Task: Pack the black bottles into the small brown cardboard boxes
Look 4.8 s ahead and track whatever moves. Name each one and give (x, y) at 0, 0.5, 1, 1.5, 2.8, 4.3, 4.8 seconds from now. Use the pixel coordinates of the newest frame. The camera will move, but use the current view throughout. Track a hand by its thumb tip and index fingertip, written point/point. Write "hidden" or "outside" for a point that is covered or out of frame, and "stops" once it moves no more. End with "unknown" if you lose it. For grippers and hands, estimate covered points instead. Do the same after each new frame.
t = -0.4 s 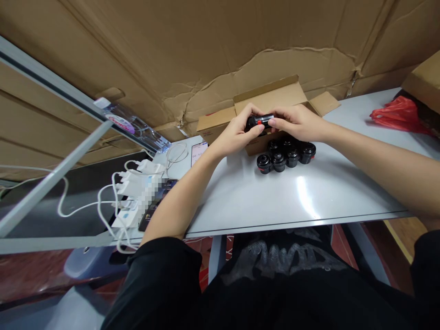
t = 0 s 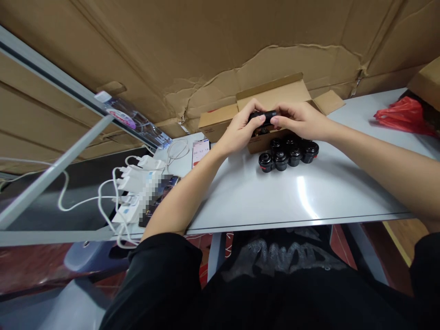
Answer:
black bottle with yellow base: (263, 119) (267, 117) (265, 113) (263, 116) (254, 108) (258, 130) (258, 128)
left hand: (268, 114)/(267, 117) (273, 125)/(271, 113) (271, 123)/(269, 111) (268, 128)/(268, 114) (261, 113)/(260, 94) (255, 126)/(266, 128) (265, 152)/(264, 144)
right hand: (266, 123)/(272, 125) (269, 119)/(274, 118) (268, 122)/(270, 111) (264, 124)/(265, 109) (285, 113)/(281, 120) (284, 117)/(286, 124) (284, 117)/(284, 125)

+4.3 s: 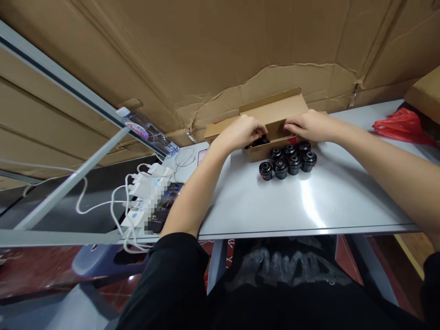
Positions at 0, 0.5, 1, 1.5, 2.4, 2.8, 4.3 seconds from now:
black bottle with yellow base: (266, 171) (266, 171) (261, 168) (259, 132) (262, 129) (265, 130) (268, 133)
left hand: (257, 136)/(267, 138) (265, 160)/(265, 153) (262, 177)/(260, 173) (274, 132)/(255, 139) (272, 134)/(259, 134) (275, 131)/(264, 133) (268, 142)/(269, 129)
right hand: (284, 128)/(287, 134) (284, 128)/(285, 135) (280, 128)/(284, 136) (267, 134)/(260, 124) (267, 140)/(265, 134) (269, 141)/(271, 133) (270, 142)/(272, 135)

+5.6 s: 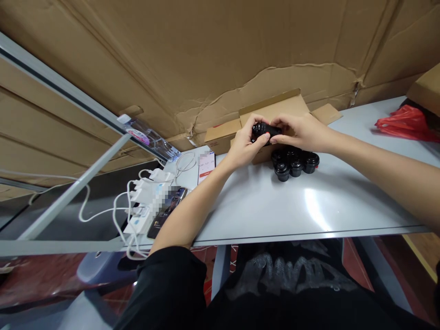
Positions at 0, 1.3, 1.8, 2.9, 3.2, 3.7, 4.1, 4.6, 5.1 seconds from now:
black bottle with yellow base: (265, 132) (266, 128) (267, 130) (263, 142) (270, 141) (276, 142) stops
black bottle with red tab: (278, 158) (278, 158) (278, 158) (278, 158) (278, 158) (278, 158) (278, 158) (273, 156) (269, 129)
left hand: (272, 135)/(268, 126) (270, 138)/(268, 125) (268, 131)/(271, 122) (262, 143)/(269, 144) (263, 144)/(271, 140) (260, 135)/(269, 136) (262, 136)/(270, 136) (262, 129)/(269, 131) (271, 138)/(272, 121)

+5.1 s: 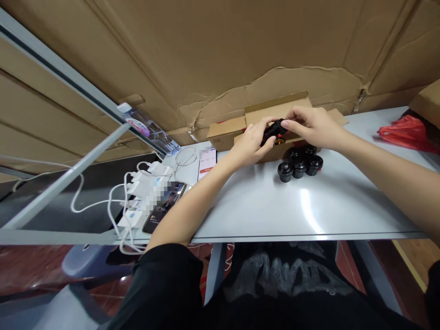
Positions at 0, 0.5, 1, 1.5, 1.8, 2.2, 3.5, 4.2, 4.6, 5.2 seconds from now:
black bottle with red tab: (274, 129) (272, 131) (271, 127) (272, 127) (272, 130) (271, 132) (270, 131) (270, 131) (273, 131) (283, 117)
left hand: (277, 138)/(278, 121) (279, 131)/(278, 124) (275, 130)/(275, 123) (276, 129)/(276, 124) (275, 129)/(276, 127) (277, 135)/(274, 129) (276, 130)/(273, 129) (275, 134)/(274, 129) (273, 126)/(274, 129) (262, 122)/(263, 117)
right hand: (275, 125)/(287, 128) (273, 121)/(288, 131) (273, 133)/(277, 129) (272, 138)/(281, 129) (272, 141)/(282, 131) (273, 141)/(280, 133) (275, 139)/(278, 126) (274, 141)/(278, 126) (274, 140)/(277, 126) (282, 124)/(286, 113)

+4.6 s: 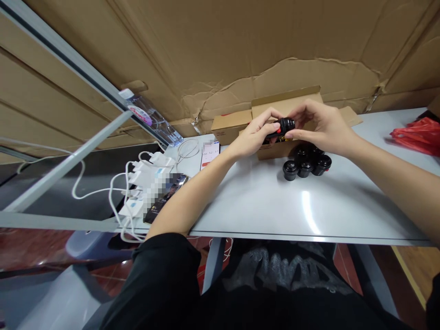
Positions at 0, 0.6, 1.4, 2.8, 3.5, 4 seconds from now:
black bottle with red tab: (280, 127) (292, 113) (284, 132) stops
black bottle with yellow base: (290, 170) (290, 170) (290, 170) (299, 119) (305, 114) (303, 117)
left hand: (281, 122)/(281, 125) (270, 118)/(270, 112) (263, 128)/(268, 127) (290, 126)/(283, 129) (261, 123)/(258, 127) (259, 126)/(258, 126)
right hand: (282, 136)/(285, 122) (291, 121)/(296, 109) (293, 134)/(289, 131) (280, 132)/(286, 119) (291, 122)/(303, 114) (287, 128)/(303, 119)

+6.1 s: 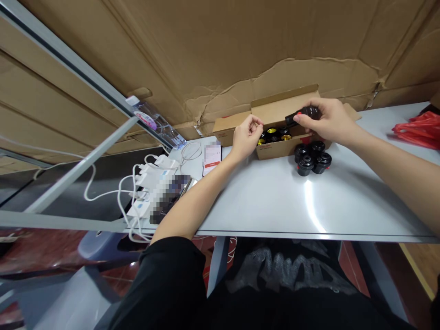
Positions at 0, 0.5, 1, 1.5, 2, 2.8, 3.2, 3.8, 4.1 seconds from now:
black bottle with yellow base: (303, 115) (304, 112) (304, 114) (300, 128) stops
black bottle with red tab: (305, 165) (305, 165) (305, 165) (305, 165) (305, 165) (301, 166) (300, 170) (287, 173) (278, 170)
right hand: (287, 120)/(299, 119) (292, 121)/(297, 111) (300, 127)/(294, 110) (302, 133)/(297, 127) (295, 136)/(302, 134) (303, 157)/(303, 164) (295, 167)/(294, 163) (284, 176)/(286, 173) (278, 174)/(269, 173)

